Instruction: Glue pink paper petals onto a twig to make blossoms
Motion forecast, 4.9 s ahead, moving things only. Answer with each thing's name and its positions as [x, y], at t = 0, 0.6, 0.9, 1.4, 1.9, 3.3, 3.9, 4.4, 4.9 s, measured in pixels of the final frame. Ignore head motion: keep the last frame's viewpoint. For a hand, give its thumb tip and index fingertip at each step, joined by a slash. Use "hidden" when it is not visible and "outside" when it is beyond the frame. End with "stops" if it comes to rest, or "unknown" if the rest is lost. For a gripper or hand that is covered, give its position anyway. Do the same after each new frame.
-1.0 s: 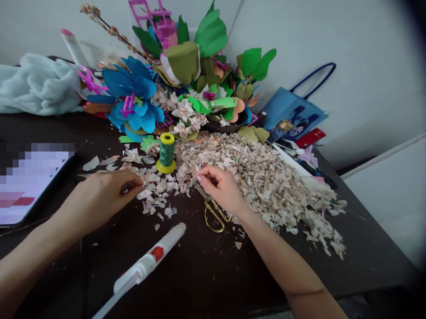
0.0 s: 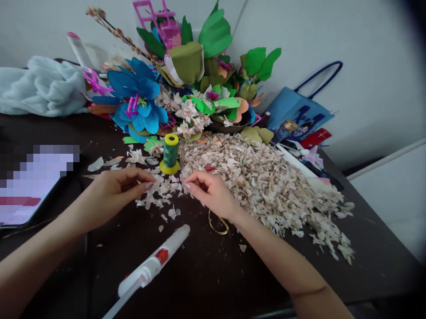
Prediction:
broad pale paper petal: [153, 186] [168, 187] [166, 189] [181, 173] [181, 175] hidden hidden hidden hidden
left hand: [150, 186]/[153, 182] [153, 192]/[161, 184] [163, 194]/[161, 198] [148, 178]/[149, 178] [151, 186]/[150, 185] [160, 190]/[167, 188] [160, 190]/[171, 185] [157, 187]/[164, 185] [152, 191]/[170, 188]
right hand: [186, 186]/[183, 188] [173, 184]/[175, 187] [175, 177]/[172, 187] [184, 172]/[188, 176] [184, 175]/[188, 179] [184, 179]/[178, 180] [179, 181]/[174, 183] [188, 172]/[184, 175] [189, 175]/[185, 179]

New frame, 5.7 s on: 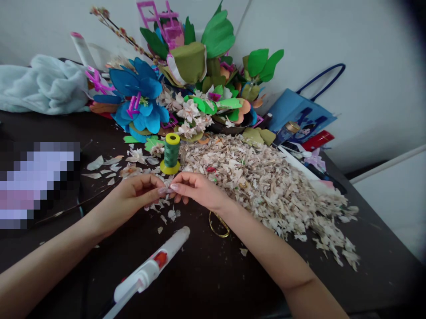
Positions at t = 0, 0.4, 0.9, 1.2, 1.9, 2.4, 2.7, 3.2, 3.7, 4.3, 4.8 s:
left hand: [168, 190]/[166, 192] [165, 188]/[165, 192] [167, 189]/[166, 194] [170, 194]/[168, 191] [168, 195]/[165, 192] [164, 191]/[164, 186] [162, 189]/[166, 181] [164, 191]/[171, 182] [167, 196]/[164, 192] stops
right hand: [171, 187]/[171, 189] [171, 187]/[169, 188] [166, 198]/[170, 195] [169, 189]/[172, 189] [166, 191]/[170, 192] [174, 191]/[169, 194] [174, 195]/[168, 198] [178, 189]/[173, 192] [173, 195]/[174, 195] [171, 190]/[172, 189] [172, 186]/[173, 188]

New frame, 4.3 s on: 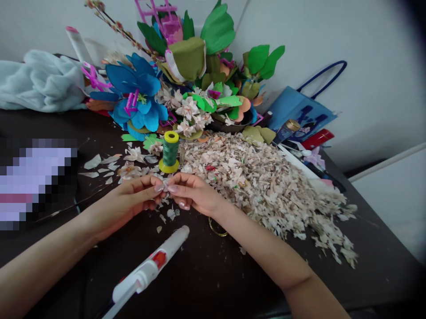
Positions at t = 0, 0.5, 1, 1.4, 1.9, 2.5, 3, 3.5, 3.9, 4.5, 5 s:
gold-handled scissors: [217, 227] [217, 227] [217, 227] [217, 227] [217, 227] [217, 227] [217, 227] [217, 227] [214, 207] [224, 204] [215, 211]
left hand: [164, 186]/[164, 190] [164, 186]/[165, 192] [164, 186]/[165, 188] [164, 188]/[164, 192] [166, 193]/[164, 195] [166, 194]/[163, 196] [165, 193]/[164, 191] [162, 188]/[159, 185] [167, 194]/[166, 187] stops
right hand: [169, 190]/[171, 188] [171, 185]/[172, 188] [172, 185]/[174, 187] [169, 191]/[173, 194] [169, 191]/[172, 192] [167, 192]/[171, 193] [167, 190]/[170, 192] [207, 203]/[211, 205] [222, 214]/[221, 205] [224, 213]/[225, 198] [211, 227]/[213, 219]

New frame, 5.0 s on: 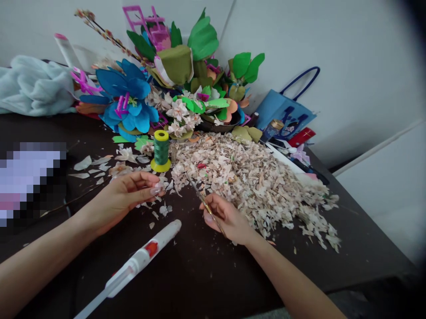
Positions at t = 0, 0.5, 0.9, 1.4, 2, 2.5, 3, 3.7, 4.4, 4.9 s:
gold-handled scissors: [205, 203] [190, 214] [187, 215] [186, 214] [186, 214] [186, 214] [186, 214] [186, 215] [203, 201] [208, 215]
left hand: [159, 190]/[158, 182] [162, 192]/[160, 182] [164, 193]/[161, 181] [165, 194]/[164, 182] [166, 195]/[165, 182] [166, 195]/[165, 182] [166, 195]/[165, 182] [166, 196]/[165, 180] [163, 193]/[163, 178] [155, 181]/[154, 174]
right hand: [202, 218]/[204, 212] [188, 231]/[194, 227] [183, 232]/[189, 226] [179, 229]/[189, 225] [180, 229]/[189, 226] [181, 228]/[189, 225] [178, 231]/[188, 225] [184, 223]/[189, 228] [209, 209]/[212, 205] [177, 189]/[176, 190]

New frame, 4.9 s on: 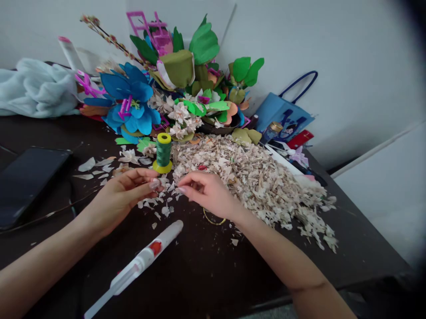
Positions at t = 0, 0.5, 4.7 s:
small pink paper petal: [158, 182] [153, 181] [173, 196]
left hand: [158, 183]/[157, 176] [151, 177]/[149, 174] unknown
right hand: [180, 190]/[178, 191] [152, 185]/[159, 183] [177, 196]/[177, 197]

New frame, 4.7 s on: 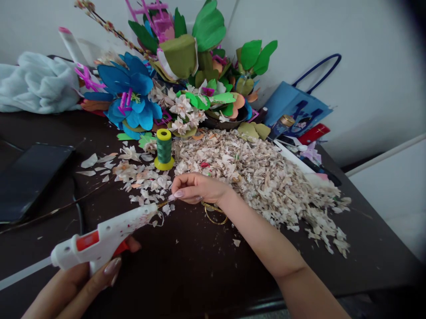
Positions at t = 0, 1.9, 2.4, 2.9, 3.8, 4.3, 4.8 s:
twig with pale pink blossoms: [85, 197] hidden [98, 175] [98, 172] [102, 172] stops
small pink paper petal: [172, 197] [173, 183] [129, 168] [88, 157] [89, 156] [89, 155] [95, 156]
right hand: [176, 197]/[176, 197] [178, 183]/[179, 185] [139, 168]/[144, 171] [96, 160]/[101, 162] [92, 160]/[97, 162] [93, 158]/[98, 160] [101, 157]/[105, 163]

